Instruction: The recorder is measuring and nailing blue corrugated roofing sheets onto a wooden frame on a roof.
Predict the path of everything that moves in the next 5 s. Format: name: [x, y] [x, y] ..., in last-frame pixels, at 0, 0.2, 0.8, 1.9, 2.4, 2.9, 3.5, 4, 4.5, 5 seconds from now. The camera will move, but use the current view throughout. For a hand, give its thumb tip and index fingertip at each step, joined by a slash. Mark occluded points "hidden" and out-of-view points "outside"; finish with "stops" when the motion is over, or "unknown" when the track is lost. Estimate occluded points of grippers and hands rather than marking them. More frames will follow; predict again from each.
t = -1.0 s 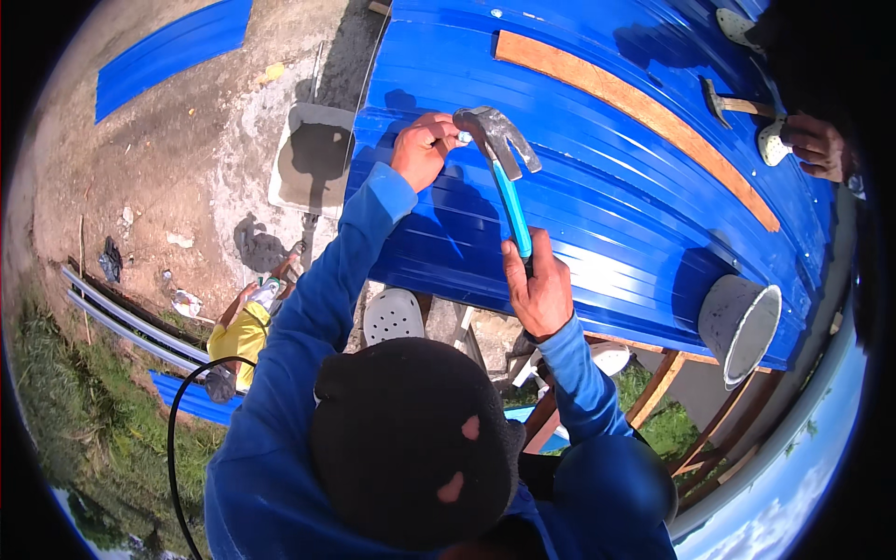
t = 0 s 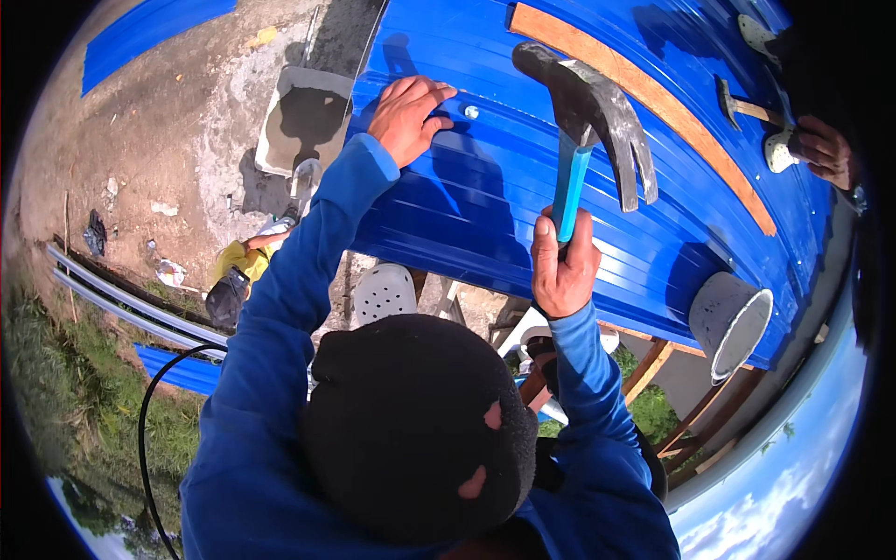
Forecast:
claw hammer with turquoise handle: [575, 157] [516, 142] [511, 150] [649, 209] [730, 194] [730, 194] hidden hidden hidden hidden
left hand: [446, 123]/[454, 95] [448, 122]/[456, 95] [447, 124]/[452, 96] [386, 93]/[398, 75] [337, 47]/[351, 36] [616, 347]/[613, 329] [597, 350]/[600, 351] [599, 339]/[597, 341] [601, 335]/[598, 334] [589, 364]/[608, 358]
right hand: [532, 222]/[546, 212] [515, 198]/[529, 198] [512, 207]/[525, 209] [667, 239]/[684, 224] [710, 263]/[716, 230] [610, 409]/[605, 409] [543, 438]/[539, 455] [536, 434]/[533, 449] stops

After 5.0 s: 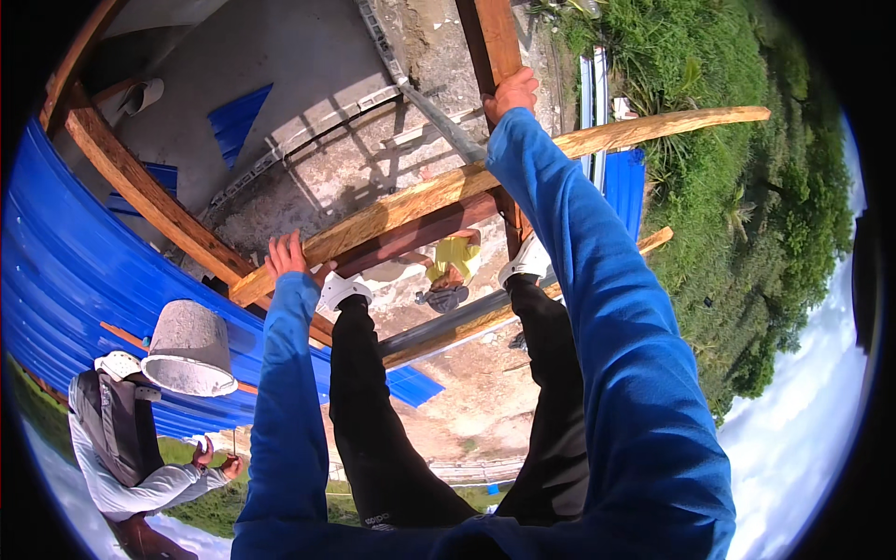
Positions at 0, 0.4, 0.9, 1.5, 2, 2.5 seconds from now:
left hand: [324, 267]/[298, 235] [349, 271]/[330, 252] [361, 221]/[327, 228] [362, 230]/[332, 234] [361, 231]/[327, 231] [330, 218]/[340, 241]
right hand: [480, 102]/[514, 78] [464, 101]/[504, 76] outside outside outside outside

